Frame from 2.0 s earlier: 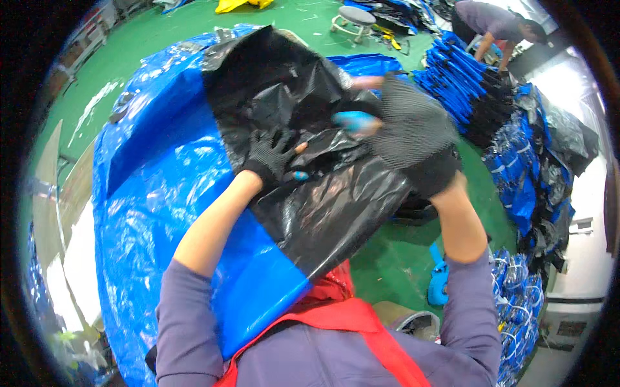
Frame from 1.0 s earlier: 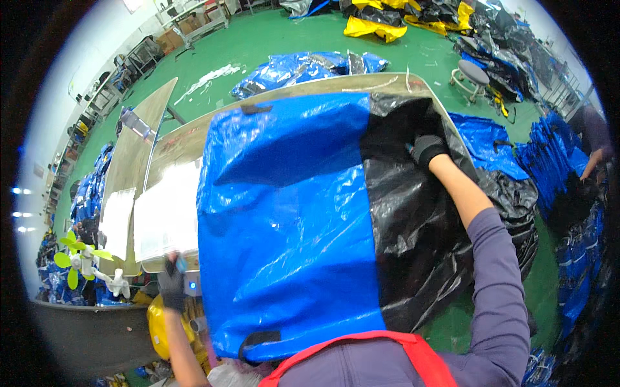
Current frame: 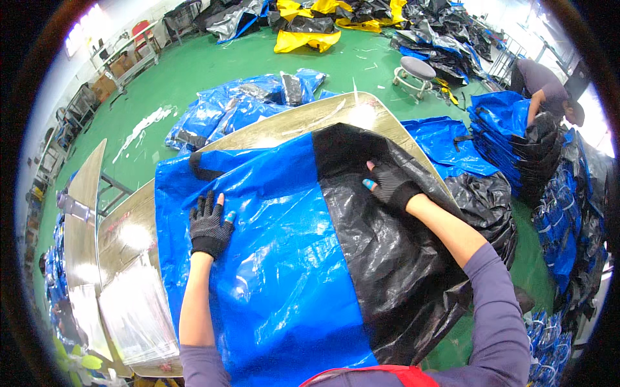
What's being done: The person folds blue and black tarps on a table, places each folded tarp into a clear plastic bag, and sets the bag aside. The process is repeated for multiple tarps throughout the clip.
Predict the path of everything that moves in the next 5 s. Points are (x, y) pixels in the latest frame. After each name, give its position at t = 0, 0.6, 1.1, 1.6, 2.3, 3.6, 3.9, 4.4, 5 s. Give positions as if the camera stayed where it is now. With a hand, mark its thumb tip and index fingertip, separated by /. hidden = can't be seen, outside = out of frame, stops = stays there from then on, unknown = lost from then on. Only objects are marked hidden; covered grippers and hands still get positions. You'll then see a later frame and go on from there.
blue and black tarp: (305, 256) (315, 282) (322, 302) (322, 295) (316, 286) (294, 277) (311, 270) (322, 270) (329, 281)
left hand: (235, 217)/(221, 193) (272, 239)/(269, 218) (200, 229)/(189, 223) (259, 246)/(249, 222) (200, 267)/(173, 250) outside/(179, 372) (186, 334)/(170, 333) (310, 304)/(293, 262) (349, 289)/(368, 266)
right hand: (364, 182)/(368, 162) (401, 250)/(380, 241) (355, 253)/(359, 242) (371, 247)/(371, 207) (401, 168)/(408, 152) (395, 213)/(397, 208) (407, 239)/(411, 223) (403, 241)/(415, 206) (407, 254)/(405, 238)

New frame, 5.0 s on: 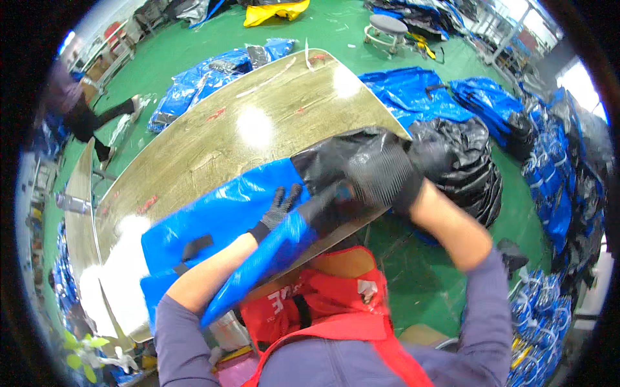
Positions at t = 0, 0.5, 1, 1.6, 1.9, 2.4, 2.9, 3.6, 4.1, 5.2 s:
blue and black tarp: (276, 218) (272, 221) (280, 220) (287, 214) (297, 209) (260, 239) (249, 240) (243, 241) (296, 192) (283, 191)
left hand: (305, 230)/(319, 204) (203, 299)/(206, 266) (171, 273)/(151, 267) (350, 206)/(330, 166) (363, 201)/(344, 159) (291, 243)/(279, 210) (238, 256)/(213, 233) (168, 298)/(185, 273) (321, 208)/(317, 169) (268, 236)/(267, 227)
right hand: (342, 183)/(341, 169) (326, 154)/(342, 146) (333, 156)/(344, 145) (386, 150)/(381, 137) (426, 167)/(432, 160) (297, 254)/(280, 206) (270, 231)/(269, 190) (266, 259)/(253, 244) (273, 256)/(263, 236) (326, 204)/(322, 188)

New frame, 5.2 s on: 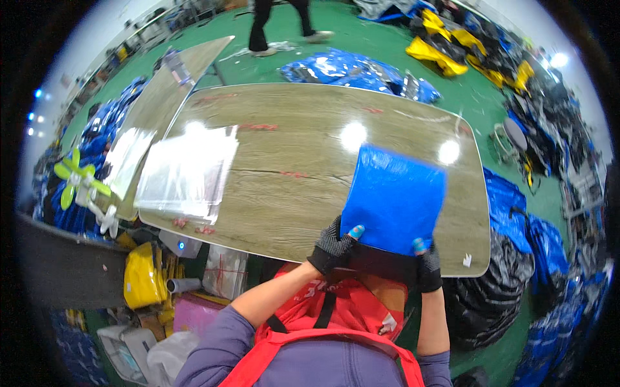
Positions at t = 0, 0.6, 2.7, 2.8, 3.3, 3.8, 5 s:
blue and black tarp: (392, 208) (387, 223) (303, 278) (304, 278) (311, 278) (311, 281) (336, 294)
clear plastic bag: (186, 174) (179, 176) (293, 195) (297, 192) (316, 189) (322, 211) (343, 252)
left hand: (359, 232)/(355, 224) (189, 183)/(187, 182) (300, 230)/(296, 227) (294, 243)/(292, 239) (289, 244)/(288, 224) (281, 248)/(280, 239) (307, 306)/(302, 287)
right hand: (416, 241)/(416, 227) (417, 242)/(417, 234) (350, 275)/(360, 262) (363, 234)/(359, 243) (358, 247)/(356, 255) (363, 282)/(363, 273) (365, 317)/(367, 307)

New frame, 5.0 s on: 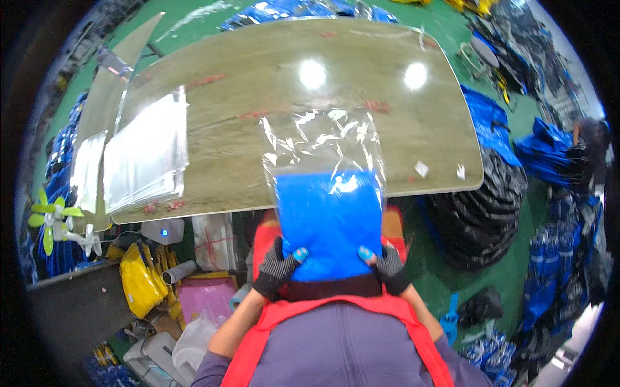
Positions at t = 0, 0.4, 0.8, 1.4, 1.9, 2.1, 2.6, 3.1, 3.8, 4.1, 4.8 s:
blue and black tarp: (329, 232) (322, 224) (322, 232) (328, 228) (328, 232) (322, 232) (328, 229) (318, 232) (312, 234) (309, 228) (330, 204)
clear plastic bag: (325, 184) (320, 156) (329, 176) (326, 184) (326, 187) (323, 184) (332, 201) (319, 207) (311, 221) (306, 224) (328, 217)
left hand: (301, 253)/(292, 234) (285, 208)/(277, 187) (291, 268)/(286, 231) (276, 251)/(278, 237) (270, 265)/(270, 256) (269, 218)/(268, 203) (282, 212)/(277, 191) (270, 222)/(269, 214) (284, 232)/(281, 214) (274, 272)/(273, 231) (306, 206)/(298, 174)
right hand: (367, 250)/(365, 239) (379, 206)/(380, 201) (363, 251)/(359, 231) (369, 243)/(360, 229) (355, 282)/(352, 258) (355, 228)/(352, 207) (363, 234)/(352, 211) (361, 233)/(345, 212) (355, 238)/(344, 215) (355, 277)/(347, 242) (377, 190)/(375, 138)

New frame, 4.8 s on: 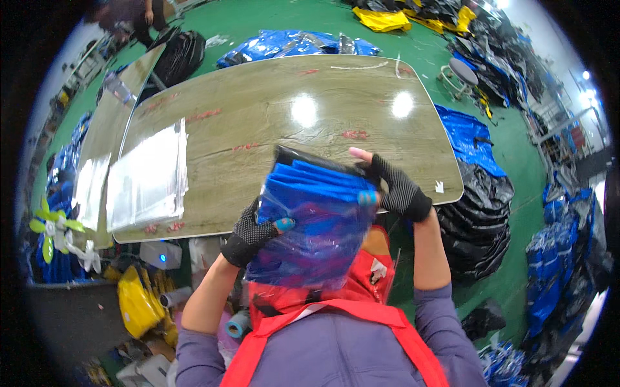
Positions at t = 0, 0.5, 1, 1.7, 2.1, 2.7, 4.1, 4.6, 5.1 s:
blue and black tarp: (312, 221) (314, 245) (310, 247) (321, 263) (315, 256) (308, 239) (307, 241) (319, 224) (302, 240)
clear plastic bag: (310, 232) (310, 253) (308, 252) (317, 269) (312, 262) (306, 250) (308, 239) (323, 210) (304, 230)
left hand: (290, 223)/(284, 197) (299, 226)/(297, 200) (273, 207)/(282, 194) (306, 246)/(308, 242) (301, 231)/(303, 227) (279, 209)/(277, 201) (267, 171)/(266, 171) (306, 130)/(298, 101) (272, 190)/(272, 191)
right hand: (350, 204)/(349, 161) (326, 215)/(339, 189) (314, 208)/(319, 189) (353, 247)/(332, 226) (329, 234)/(321, 205) (357, 222)/(358, 210) (362, 177)/(365, 178) (326, 118)/(305, 125) (341, 183)/(341, 176)

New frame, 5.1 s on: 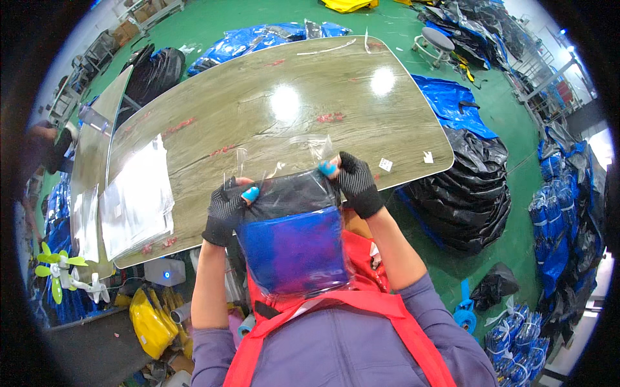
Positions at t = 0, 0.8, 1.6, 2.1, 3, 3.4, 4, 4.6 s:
blue and black tarp: (293, 235) (308, 223) (309, 225) (300, 229) (264, 58) (320, 47) (396, 46) (396, 46)
clear plastic bag: (293, 224) (307, 213) (308, 220) (300, 226) (262, 56) (320, 46) (396, 46) (396, 46)
blue and black tarp: (467, 134) (467, 134) (467, 134) (467, 134) (462, 134) (492, 72) (310, 175) (282, 174)
thin white adhesive backing strip: hidden hidden (402, 34) (309, 148) (309, 148) (309, 148) hidden hidden
left hand: (253, 190)/(255, 190) (225, 161)/(238, 158) (217, 159)/(231, 155) (237, 231)/(238, 217) (193, 87)/(211, 87) (274, 118)/(290, 123) (136, 206)/(161, 193) (177, 278)/(174, 276)
right hand: (323, 170)/(322, 163) (356, 122)/(351, 116) (405, 23)/(401, 22) (354, 196)/(338, 185) (451, 142)/(458, 142) (519, 109)/(518, 102) (411, 144)/(421, 145) (380, 120)/(393, 117)

